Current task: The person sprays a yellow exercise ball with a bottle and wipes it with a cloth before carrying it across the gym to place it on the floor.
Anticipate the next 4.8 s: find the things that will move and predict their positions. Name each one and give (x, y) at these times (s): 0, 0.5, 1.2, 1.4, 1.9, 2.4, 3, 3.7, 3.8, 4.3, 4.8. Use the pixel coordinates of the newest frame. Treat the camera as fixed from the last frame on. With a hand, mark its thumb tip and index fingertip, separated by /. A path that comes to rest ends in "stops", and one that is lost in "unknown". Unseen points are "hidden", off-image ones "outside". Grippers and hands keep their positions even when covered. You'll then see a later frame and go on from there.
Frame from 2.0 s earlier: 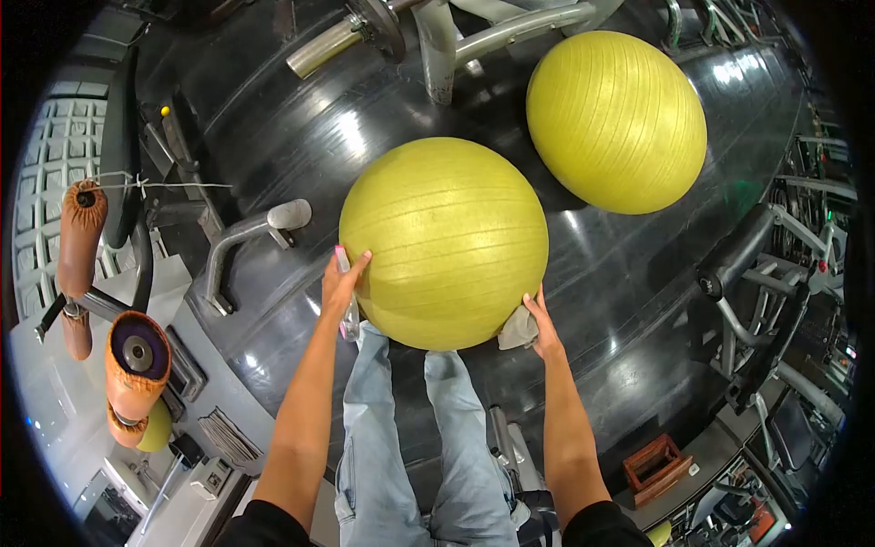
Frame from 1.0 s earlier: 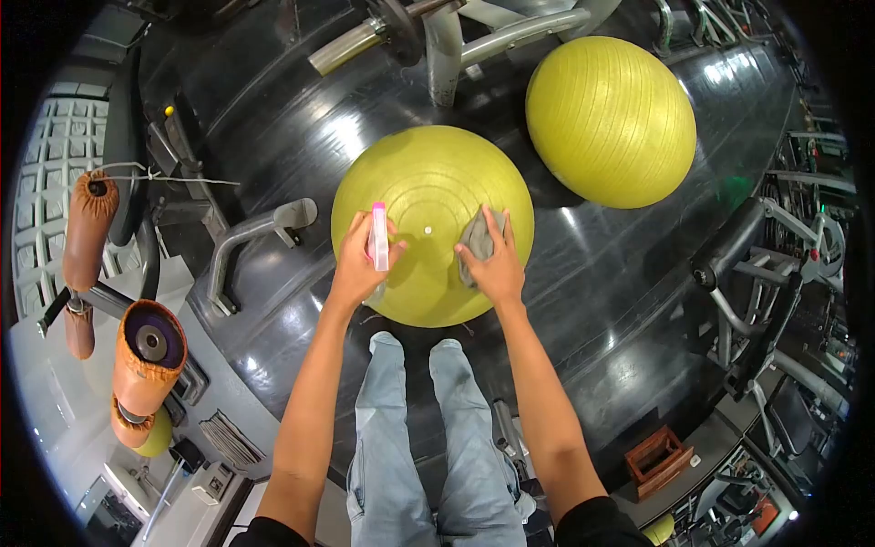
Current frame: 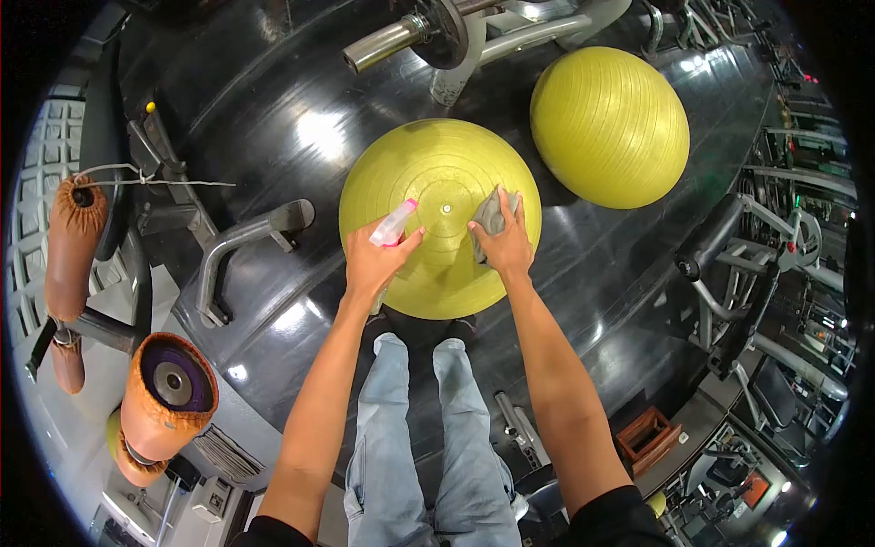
yellow exercise ball: (440, 219) (436, 210) (445, 211) (452, 214) (464, 218) (484, 213) (481, 214) (477, 214) (476, 212) (467, 211) (459, 210)
clear spray bottle with pink nozzle: (387, 239) (359, 272) (440, 277) (440, 274) (407, 230) (431, 222) (412, 223) (411, 220) (411, 217) (400, 223) (380, 224)
gray cloth: (491, 223) (492, 205) (503, 206) (515, 212) (570, 265) (554, 207) (483, 219) (526, 175) (493, 180) (549, 213) (454, 219)
left hand: (420, 233)/(399, 242) (387, 256)/(369, 263) (470, 273)/(453, 277) (468, 275)/(450, 277) (446, 253)/(415, 207) (470, 253)/(442, 198) (458, 248)/(419, 205) (459, 244)/(419, 198) (456, 240)/(417, 196) (443, 248)/(406, 197) (421, 249)/(391, 200)
right hand: (471, 227)/(501, 185) (470, 209)/(502, 169) (485, 205)/(516, 176) (501, 209)/(527, 186) (583, 257)/(579, 249) (541, 212)/(556, 190) (482, 243)/(470, 212) (519, 185)/(526, 167) (497, 200)/(494, 172) (545, 221)/(554, 206) (464, 240)/(439, 218)

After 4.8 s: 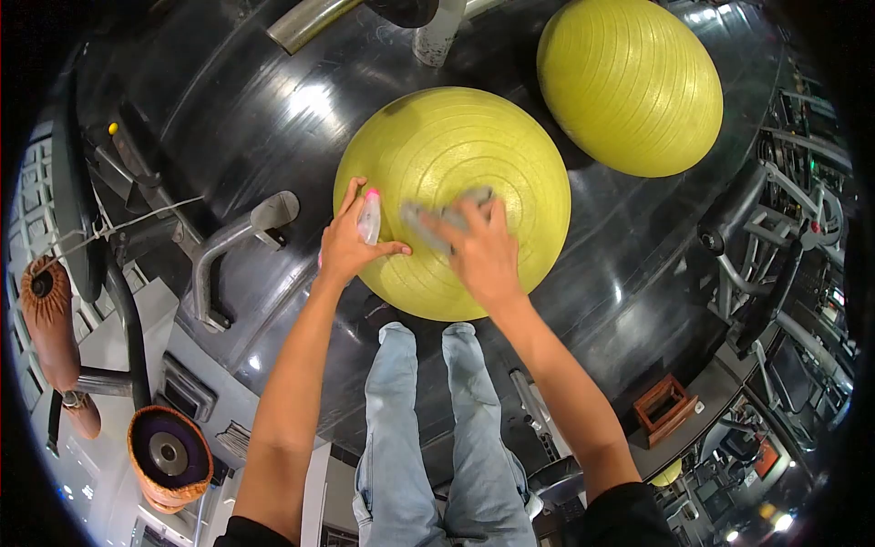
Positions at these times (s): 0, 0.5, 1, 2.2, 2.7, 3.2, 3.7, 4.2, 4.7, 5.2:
yellow exercise ball: (453, 204) (451, 201) (459, 207) (460, 216) (451, 212) (451, 213) (462, 218) (464, 221) (475, 223) (486, 212)
clear spray bottle with pink nozzle: (360, 228) (364, 228) (372, 236) (380, 255) (369, 239) (355, 243) (384, 258) (393, 270) (401, 286) (412, 244)
gray cloth: (446, 220) (557, 189) (428, 217) (449, 144) (427, 246) (550, 269) (547, 161) (518, 137) (438, 160) (474, 257)
left hand: (410, 254)/(370, 195) (415, 253)/(368, 187) (422, 258)/(385, 201) (435, 276)/(388, 218) (399, 260)/(380, 206) (402, 262)/(355, 193) (437, 283)/(392, 215) (448, 295)/(403, 239) (458, 302)/(422, 254) (458, 264)/(427, 206)
right hand: (460, 244)/(426, 221) (554, 190)/(562, 178) (425, 246)/(402, 218) (456, 155)/(446, 134) (429, 270)/(399, 249) (552, 271)/(562, 254) (544, 164)/(553, 150) (520, 145)/(525, 127) (465, 177)/(440, 156) (495, 253)/(470, 243)

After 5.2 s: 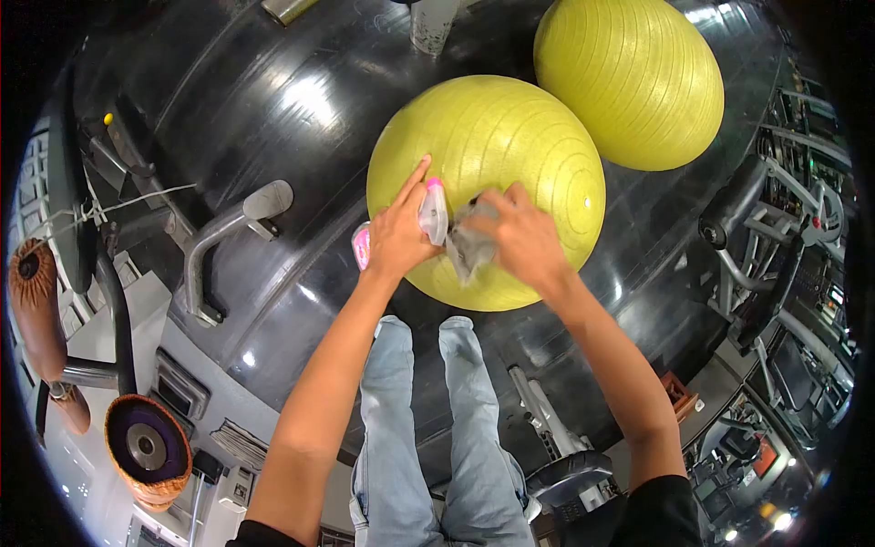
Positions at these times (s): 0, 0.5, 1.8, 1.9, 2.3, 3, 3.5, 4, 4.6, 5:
yellow exercise ball: (485, 193) (486, 178) (498, 215) (486, 217) (489, 238) (501, 255) (506, 247) (516, 234) (519, 214) (514, 207)
clear spray bottle with pink nozzle: (407, 227) (388, 167) (387, 171) (448, 136) (436, 217) (450, 286) (418, 227) (437, 220) (447, 167) (405, 165)
gray cloth: (473, 239) (458, 242) (516, 300) (492, 319) (568, 262) (523, 218) (559, 206) (554, 196) (485, 239) (484, 311)
left hand: (456, 249)/(424, 187) (444, 201)/(406, 126) (433, 189)/(416, 120) (481, 192)/(469, 111) (473, 270)/(463, 185) (500, 307)/(482, 243) (468, 263)/(439, 197) (485, 255)/(469, 188) (498, 198)/(474, 139) (463, 160)/(434, 121)
right hand: (496, 236)/(469, 225) (484, 261)/(468, 247) (514, 304)/(534, 293) (498, 314)/(506, 305) (557, 265)/(554, 272) (527, 247)/(536, 219) (556, 235)/(558, 206) (559, 228)/(555, 192) (484, 272)/(472, 248) (480, 334)/(473, 311)

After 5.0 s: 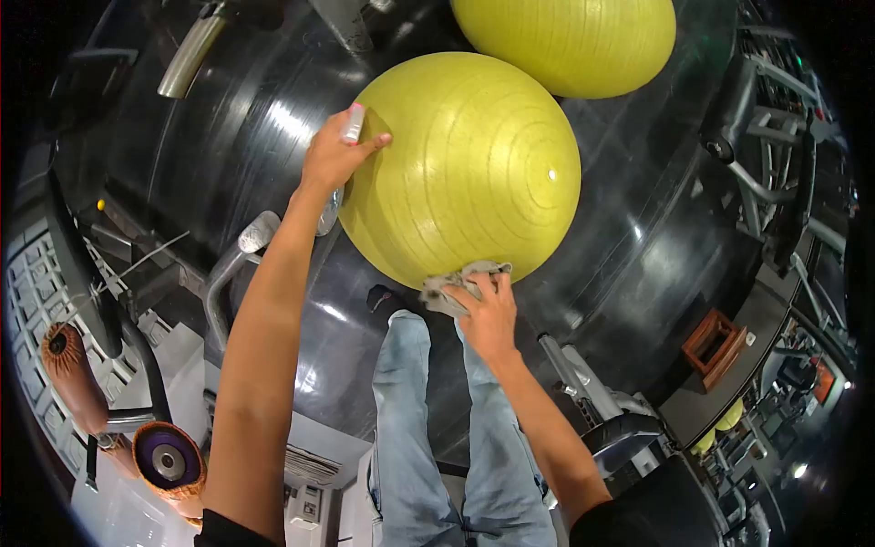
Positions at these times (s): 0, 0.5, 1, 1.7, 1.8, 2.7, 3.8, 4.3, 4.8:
yellow exercise ball: (459, 172) (465, 173) (438, 184) (429, 228) (429, 230) (400, 218) (443, 170) (494, 195) (506, 185)
clear spray bottle with pink nozzle: (340, 167) (383, 144) (345, 207) (368, 311) (373, 315) (369, 284) (360, 197) (385, 221) (383, 215)
gray cloth: (461, 287) (477, 271) (488, 274) (555, 233) (545, 189) (360, 170) (406, 137) (511, 304) (595, 258)
left hand: (391, 143)/(359, 116) (445, 169)/(397, 90) (394, 221)/(352, 136) (417, 331)/(376, 276) (422, 333)/(379, 280) (424, 295)/(390, 250) (398, 184)/(361, 153) (423, 195)/(394, 176) (411, 159)/(393, 175)
right hand: (464, 311)/(446, 289) (470, 284)/(487, 259) (483, 277)/(488, 277) (545, 230)/(555, 229) (535, 193)/(545, 185) (380, 182)/(361, 165) (426, 164)/(403, 152) (511, 325)/(493, 315) (605, 252)/(631, 219)

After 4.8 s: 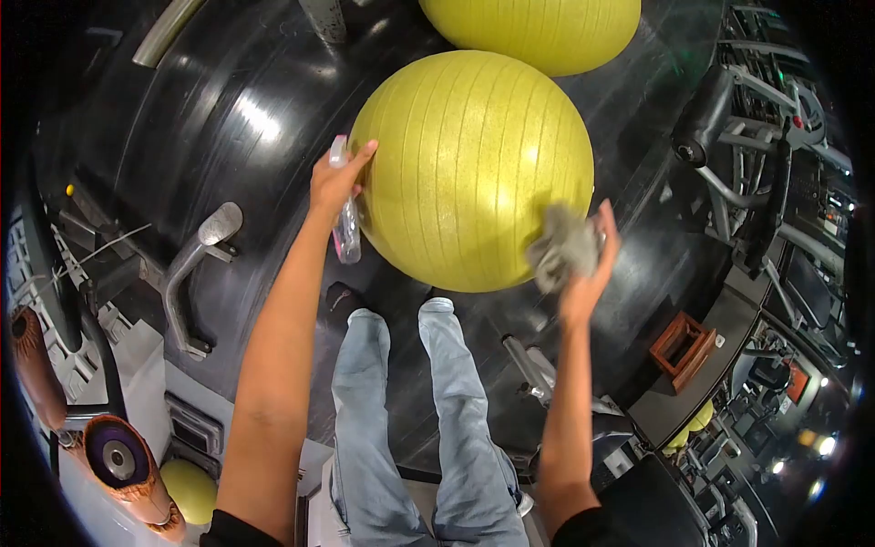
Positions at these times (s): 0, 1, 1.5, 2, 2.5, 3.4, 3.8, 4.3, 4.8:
yellow exercise ball: (472, 171) (400, 224) (420, 235) (405, 223) (417, 218) (423, 204) (410, 190) (401, 190) (415, 213)
clear spray bottle with pink nozzle: (343, 202) (294, 247) (277, 261) (265, 280) (318, 309) (312, 292) (337, 305) (349, 238) (290, 263)
gray cloth: (565, 248) (518, 286) (527, 209) (553, 231) (503, 241) (482, 193) (526, 187) (483, 229) (534, 273)
left hand: (375, 144)/(355, 162) (329, 224)/(309, 228) (301, 210)/(287, 219) (294, 226)/(289, 229) (353, 287)/(339, 296) (355, 260)/(338, 275) (378, 278)/(360, 293) (405, 187)/(378, 210) (338, 269)/(295, 243)
right hand: (575, 241)/(602, 208) (502, 272)/(504, 260) (509, 183)/(540, 176) (534, 204)/(536, 204) (470, 251)/(522, 195) (443, 202)/(505, 163) (540, 201)/(544, 189) (457, 248)/(477, 206) (540, 254)/(536, 244)

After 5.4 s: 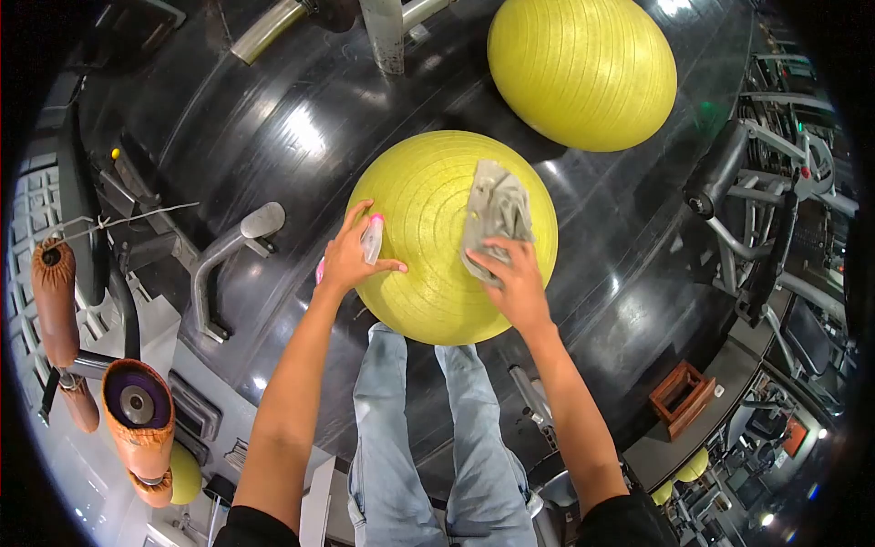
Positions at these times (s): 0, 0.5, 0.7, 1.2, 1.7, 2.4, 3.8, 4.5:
yellow exercise ball: (451, 238) (458, 230) (459, 223) (456, 223) (444, 226) (452, 226) (462, 221) (464, 230)
clear spray bottle with pink nozzle: (360, 250) (383, 243) (381, 231) (381, 234) (359, 247) (381, 253) (385, 226) (384, 244)
gray cloth: (496, 219) (522, 158) (450, 203) (516, 170) (510, 247) (463, 176) (442, 229) (570, 228)
left hand: (407, 275)/(373, 221) (436, 264)/(397, 212) (431, 250)/(394, 201) (434, 255)/(395, 203) (404, 269)/(372, 220) (437, 269)/(397, 220) (431, 251)/(399, 200) (428, 272)/(394, 201)
right hand: (493, 279)/(478, 250) (494, 188)/(503, 172) (461, 254)/(446, 224) (504, 180)/(512, 161) (510, 264)/(519, 234) (468, 204)/(460, 187) (454, 257)/(447, 233) (564, 218)/(577, 225)

